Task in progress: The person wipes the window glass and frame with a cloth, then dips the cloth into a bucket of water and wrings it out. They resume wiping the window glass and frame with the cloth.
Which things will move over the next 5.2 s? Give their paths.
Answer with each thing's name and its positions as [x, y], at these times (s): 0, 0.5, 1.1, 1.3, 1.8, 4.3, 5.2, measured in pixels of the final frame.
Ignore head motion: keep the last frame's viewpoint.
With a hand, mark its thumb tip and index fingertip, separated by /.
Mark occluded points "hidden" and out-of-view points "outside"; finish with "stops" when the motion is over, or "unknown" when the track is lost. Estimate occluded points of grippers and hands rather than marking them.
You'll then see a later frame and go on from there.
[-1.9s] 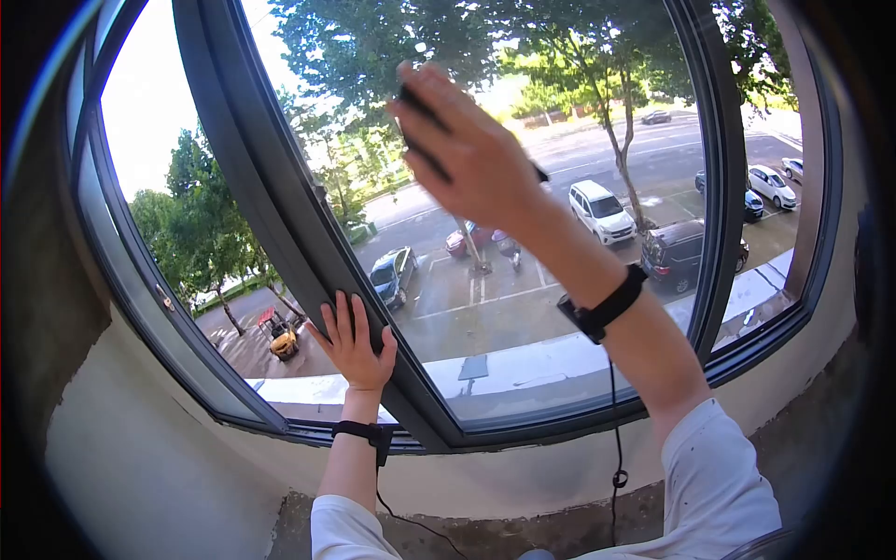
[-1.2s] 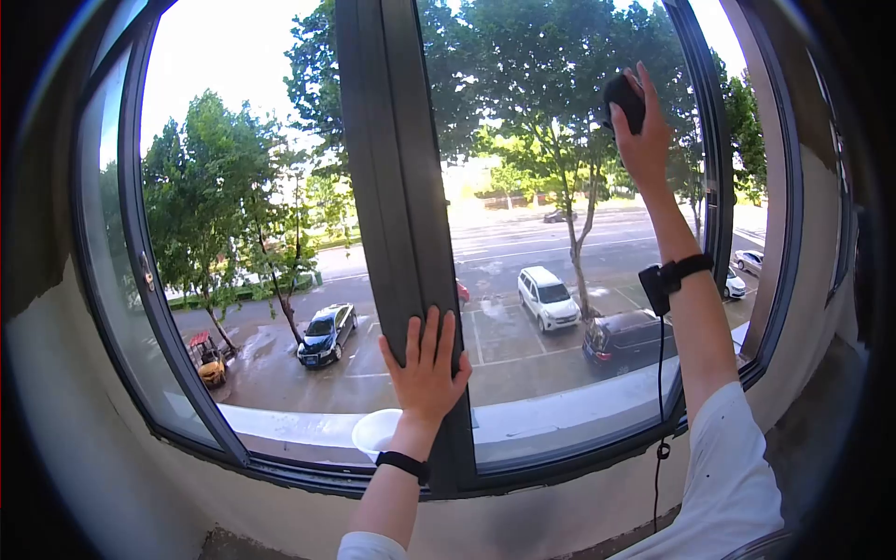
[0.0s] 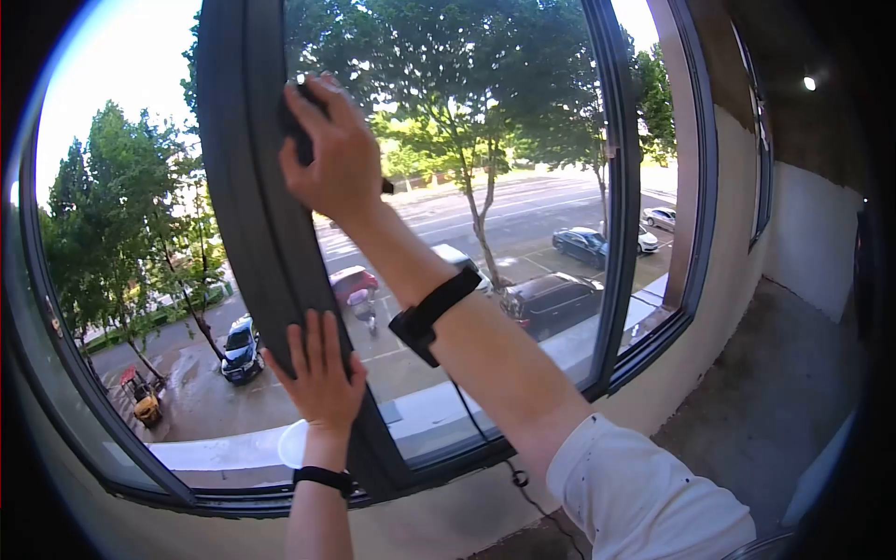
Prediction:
black cloth: [304, 120] [560, 51] [470, 192] [594, 106] [347, 255] hidden [443, 402]
right hand: [295, 141]/[292, 93] [548, 52]/[556, 32] [474, 211]/[457, 184] [579, 111]/[584, 84] [349, 263]/[326, 228] [376, 333]/[377, 311] [437, 409]/[430, 398]

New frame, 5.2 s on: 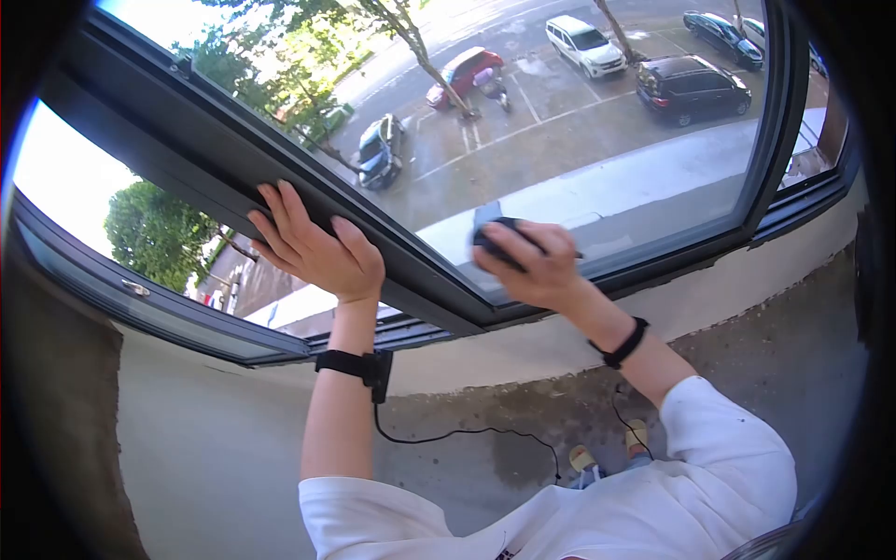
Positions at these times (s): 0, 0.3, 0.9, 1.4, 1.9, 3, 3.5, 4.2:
black cloth: [501, 244] [498, 101] [565, 121] [619, 226] [544, 281] [713, 180] [711, 184] [701, 196]
left hand: [336, 220]/[284, 184] [342, 222]/[284, 181] [340, 219]/[283, 181] [345, 218]/[287, 180] [329, 219]/[284, 184] [339, 216]/[294, 176] [340, 216]/[296, 182] [316, 199]/[276, 175]
right hand: [497, 251]/[476, 242] [473, 138]/[471, 76] [537, 145]/[532, 94] [600, 231]/[602, 210] [545, 280]/[521, 279] [699, 183]/[707, 158] [699, 183]/[722, 157] [693, 184]/[721, 157]

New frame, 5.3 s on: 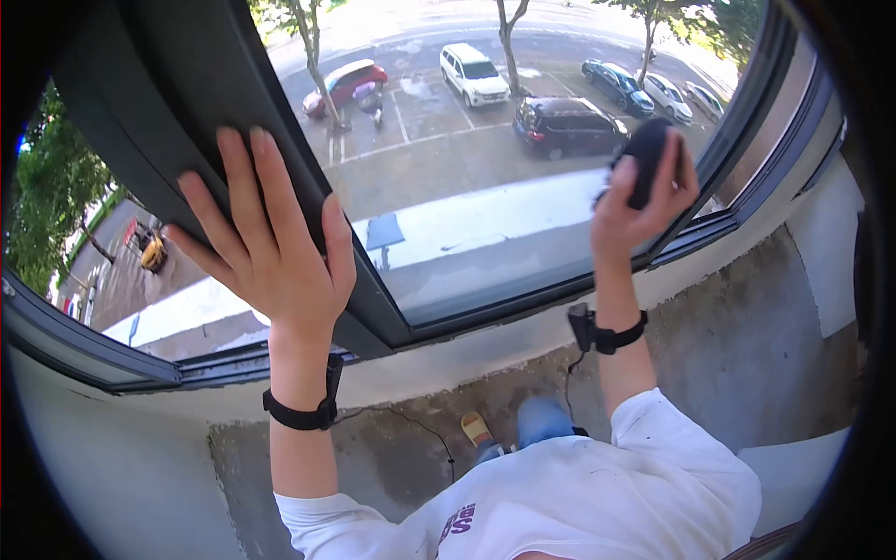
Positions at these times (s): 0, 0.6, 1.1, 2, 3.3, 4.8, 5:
black cloth: [645, 161] [706, 169] [720, 153] [547, 198] [583, 249] [513, 190] [550, 268]
left hand: [325, 195]/[260, 136] [320, 204]/[260, 151] [328, 208]/[266, 166] [321, 224]/[271, 182] [353, 224]/[281, 197] [341, 224]/[266, 198] [338, 228]/[264, 200]
right hand: [618, 167]/[655, 136] [678, 165]/[710, 146] [702, 166]/[721, 144] [539, 215]/[542, 203] [572, 256]/[572, 250] [523, 215]/[516, 198] [541, 271]/[529, 277]

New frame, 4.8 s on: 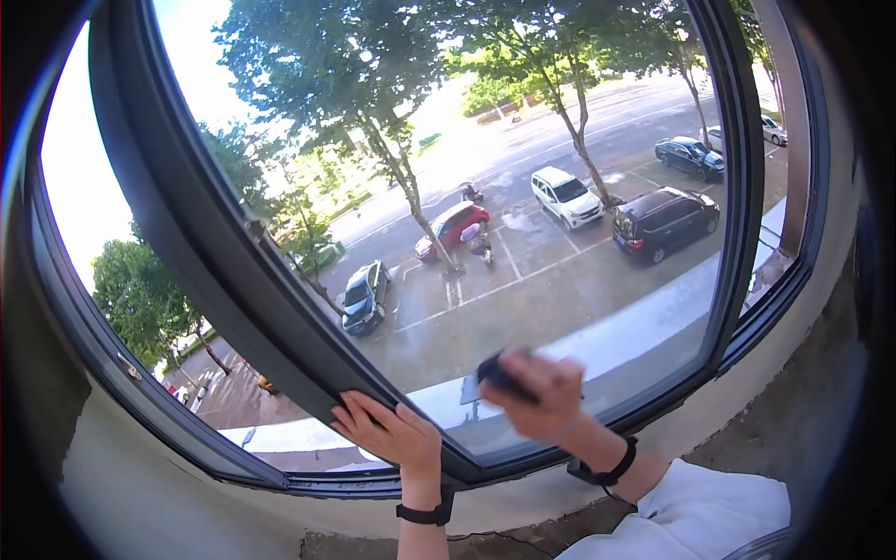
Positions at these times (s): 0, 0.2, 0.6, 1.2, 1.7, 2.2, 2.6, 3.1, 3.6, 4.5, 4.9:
black cloth: [507, 378] [580, 417] [548, 354] [588, 324] [699, 298] [696, 340] [588, 411] [606, 383] [689, 310] [629, 382] [670, 282]
right hand: [523, 391]/[501, 387] [575, 419]/[555, 428] [561, 372]/[540, 360] [591, 352]/[581, 327] [685, 318]/[700, 282] [674, 363]/[689, 337] [583, 424]/[577, 414] [599, 402]/[603, 384] [672, 339]/[685, 305] [622, 390]/[612, 385] [653, 301]/[665, 256]

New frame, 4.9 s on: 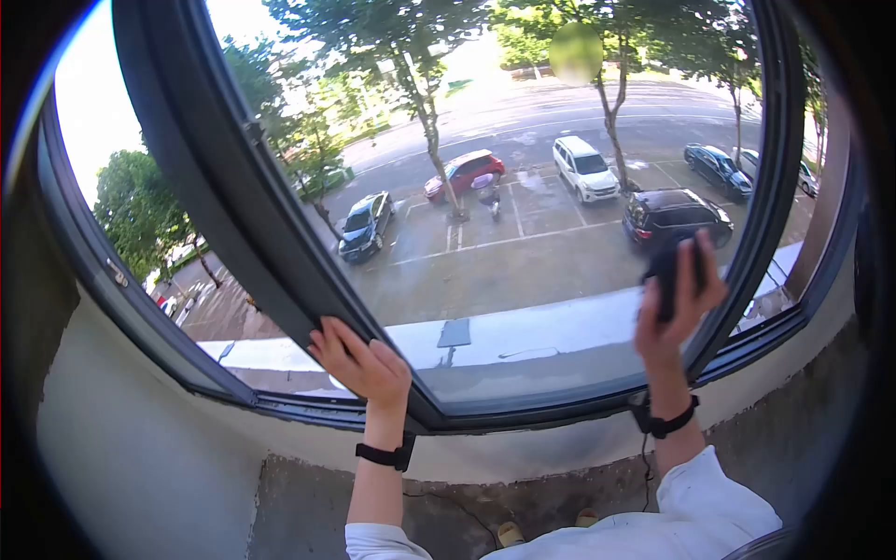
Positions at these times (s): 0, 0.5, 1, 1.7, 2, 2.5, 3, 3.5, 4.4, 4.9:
black cloth: [675, 276] [749, 236] [703, 302] [751, 228] [668, 313] [685, 271] [745, 252] [648, 340] outside [717, 176]
left hand: [371, 342]/[331, 320] [364, 341]/[329, 319] [354, 343]/[322, 320] [357, 343]/[324, 322] [356, 348]/[321, 327] [364, 349]/[322, 330] [362, 347]/[322, 327] [368, 347]/[333, 325] [365, 347]/[332, 323] [377, 357]/[346, 334]
right hand: [653, 289]/[677, 247] [723, 257]/[746, 216] [684, 317]/[693, 301] [730, 252]/[751, 216] [665, 322]/[662, 311] [684, 295]/[687, 268] [731, 267]/[743, 238] [639, 344]/[640, 333] [680, 25]/outside [716, 204]/[707, 182]

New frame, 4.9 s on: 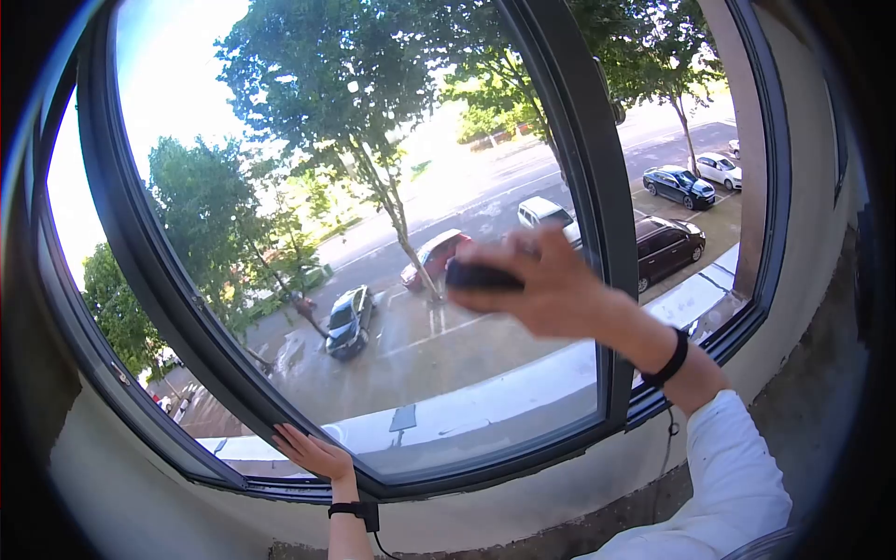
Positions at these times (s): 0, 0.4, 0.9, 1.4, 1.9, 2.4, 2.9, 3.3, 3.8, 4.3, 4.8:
black cloth: [480, 276] [330, 356] [356, 77] [450, 179] [365, 382] [234, 271] [496, 103] [367, 406] [367, 252] [534, 367] [390, 444]
right hand: [497, 295]/[449, 293] [352, 368]/[327, 367] [376, 126]/[325, 97] [470, 206]/[415, 209] [382, 379]/[359, 395] [264, 294]/[225, 290] [488, 137]/[466, 95] [386, 405]/[361, 417] [357, 246]/[308, 211] [537, 369]/[510, 380] [406, 449]/[384, 452]

